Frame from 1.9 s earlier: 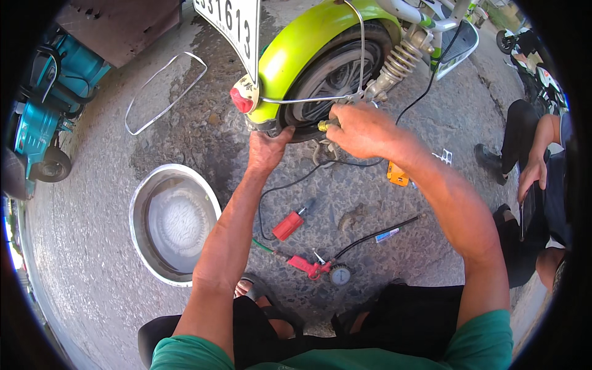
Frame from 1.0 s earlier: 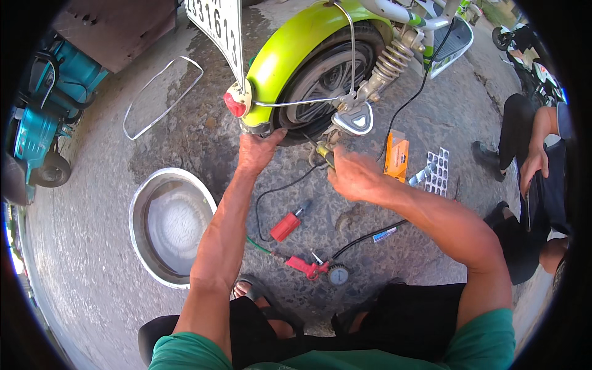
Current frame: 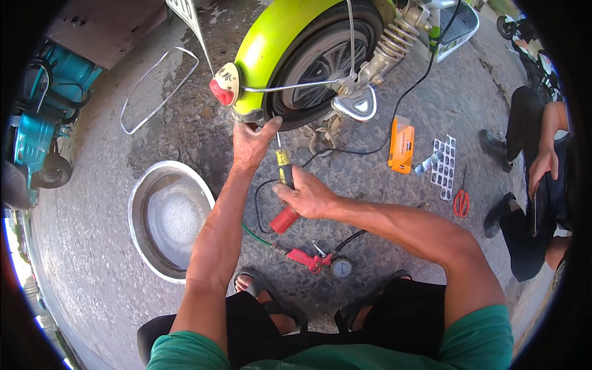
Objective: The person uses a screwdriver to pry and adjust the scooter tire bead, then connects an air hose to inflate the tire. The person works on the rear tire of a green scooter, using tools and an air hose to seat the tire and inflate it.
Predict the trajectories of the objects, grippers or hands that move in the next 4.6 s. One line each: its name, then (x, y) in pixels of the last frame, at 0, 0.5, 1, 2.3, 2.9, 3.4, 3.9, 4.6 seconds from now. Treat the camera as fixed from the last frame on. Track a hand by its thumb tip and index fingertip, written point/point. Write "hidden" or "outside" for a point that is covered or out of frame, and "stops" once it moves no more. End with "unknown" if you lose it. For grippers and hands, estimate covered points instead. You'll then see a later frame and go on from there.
yellow and black screwdriver: (283, 158) (298, 182) (333, 132) (312, 108) (318, 110) (320, 110) (319, 122) (326, 129)
right hand: (275, 188)/(287, 182) (293, 210)/(302, 212) (350, 147)/(354, 128) (315, 115)/(329, 109) (322, 119)/(329, 104) (323, 116)/(330, 104) (320, 130)/(332, 117) (333, 145)/(339, 127)

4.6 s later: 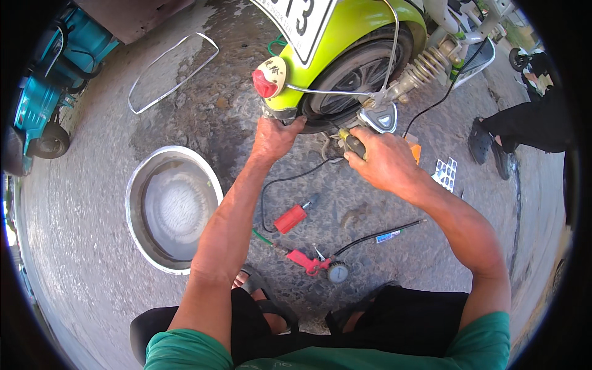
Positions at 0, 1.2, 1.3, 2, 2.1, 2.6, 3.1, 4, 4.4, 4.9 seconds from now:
yellow and black screwdriver: (345, 136) (351, 140) (351, 138) (348, 145) (350, 144) (345, 142) (330, 147) (329, 146) (331, 150) (315, 152)
scooter rear wheel with black tire: (353, 80) (344, 91) (342, 91) (341, 94) (342, 97) (344, 94) (342, 94) (345, 84) stops
left hand: (304, 120)/(296, 101) (309, 116)/(297, 94) (309, 116)/(298, 95) (311, 114)/(299, 93) (313, 113)/(302, 93) (314, 112)/(304, 90) (319, 112)/(299, 83) (92, 217)/(87, 215) (95, 229)/(94, 228) (259, 156)/(247, 131)
right hand: (351, 153)/(358, 137) (361, 150)/(359, 131) (360, 151)/(359, 133) (352, 163)/(357, 146) (352, 162)/(358, 146) (344, 164)/(357, 151) (319, 167)/(328, 162) (318, 151)/(319, 154) (320, 155)/(322, 158) (304, 155)/(307, 160)

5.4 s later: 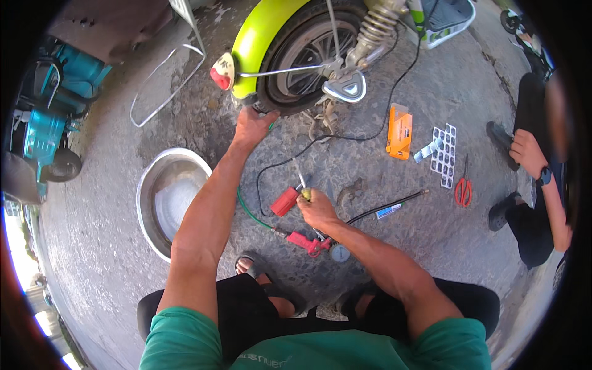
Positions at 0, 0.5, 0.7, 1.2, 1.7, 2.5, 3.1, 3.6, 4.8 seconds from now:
yellow and black screwdriver: (305, 191) (311, 169) (303, 171) (312, 168) (311, 164) (329, 152) (316, 132) (304, 125) (292, 149)
left hand: (275, 112)/(272, 104) (264, 102)/(257, 83) (275, 110)/(269, 94) (272, 104)/(267, 88) (283, 115)/(277, 102) (283, 108)/(270, 92) (283, 100)/(268, 83) (276, 104)/(269, 89) (278, 106)/(269, 94)
right hand: (298, 193)/(304, 194) (302, 177)/(305, 179) (296, 179)/(299, 180) (303, 176)/(306, 177) (304, 172)/(307, 173) (322, 159)/(329, 163) (312, 135)/(313, 136) (302, 123)/(298, 115) (288, 125)/(293, 101)

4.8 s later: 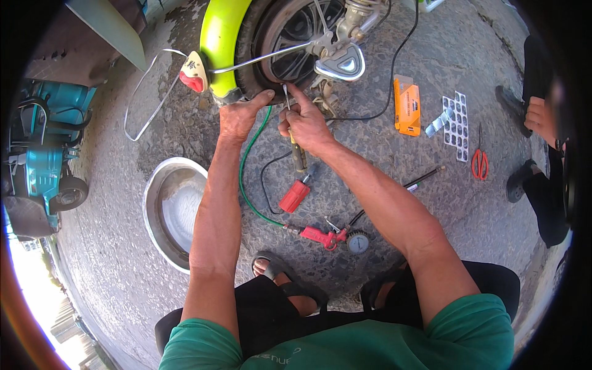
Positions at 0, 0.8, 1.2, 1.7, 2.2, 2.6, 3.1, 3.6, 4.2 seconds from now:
yellow and black screwdriver: (294, 139) (299, 149) (302, 138) (338, 146) (318, 88) (300, 80) (295, 82) (287, 87) (298, 78)
scooter rear wheel with black tire: (296, 44) (295, 45) (296, 42) (288, 42) (298, 37) (304, 36) (309, 38) stops
left hand: (270, 95)/(259, 84) (269, 95)/(257, 80) (276, 100)/(269, 91) (270, 90)/(250, 76) (277, 93)/(263, 82) (282, 93)/(270, 82) (287, 96)/(269, 81) (287, 94)/(268, 80) (281, 87)/(266, 81)
right hand: (286, 114)/(287, 86) (286, 111)/(288, 83) (283, 122)/(280, 122) (343, 161)/(338, 143) (335, 95)/(328, 80) (311, 85)/(317, 76) (305, 83)/(314, 77) (298, 87)/(299, 81) (301, 84)/(304, 64)

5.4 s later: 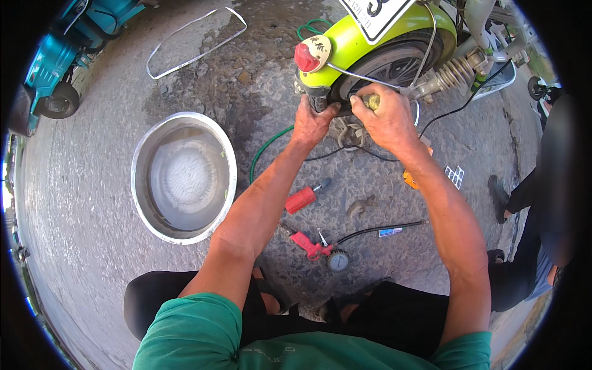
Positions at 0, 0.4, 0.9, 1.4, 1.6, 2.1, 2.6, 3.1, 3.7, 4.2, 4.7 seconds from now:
yellow and black screwdriver: (364, 102) (370, 104) (367, 106) (361, 107) (360, 105) (364, 121) (363, 119) (368, 127) (358, 110) (364, 113) (368, 127)
right hand: (354, 100)/(362, 98) (360, 102)/(368, 99) (367, 106)/(372, 102) (360, 108)/(367, 103) (359, 104)/(366, 100) (364, 131)/(370, 117) (360, 128)/(367, 116) (367, 139)/(374, 124) (352, 114)/(359, 104) (358, 114)/(365, 109) (368, 138)/(373, 126)

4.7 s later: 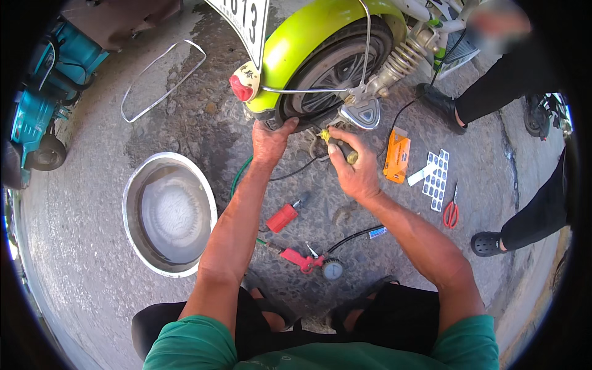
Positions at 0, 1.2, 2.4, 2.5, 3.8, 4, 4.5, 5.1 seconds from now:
yellow and black screwdriver: (327, 136) (334, 127) hidden hidden (317, 117) (319, 116) (314, 109) (316, 112)
scooter rear wheel with black tire: (335, 76) (333, 83) (342, 79) (343, 78) (339, 87) (341, 88) (341, 80) (343, 78)
left hand: (296, 119)/(287, 110) (294, 121)/(285, 109) (311, 127)/(298, 110) stops
right hand: (329, 147)/(333, 134) (347, 144)/(347, 124) (301, 122)/(309, 108) (301, 122)/(308, 108) (328, 127)/(325, 112) (328, 125)/(328, 112) (306, 117)/(313, 105) (307, 115)/(314, 107)

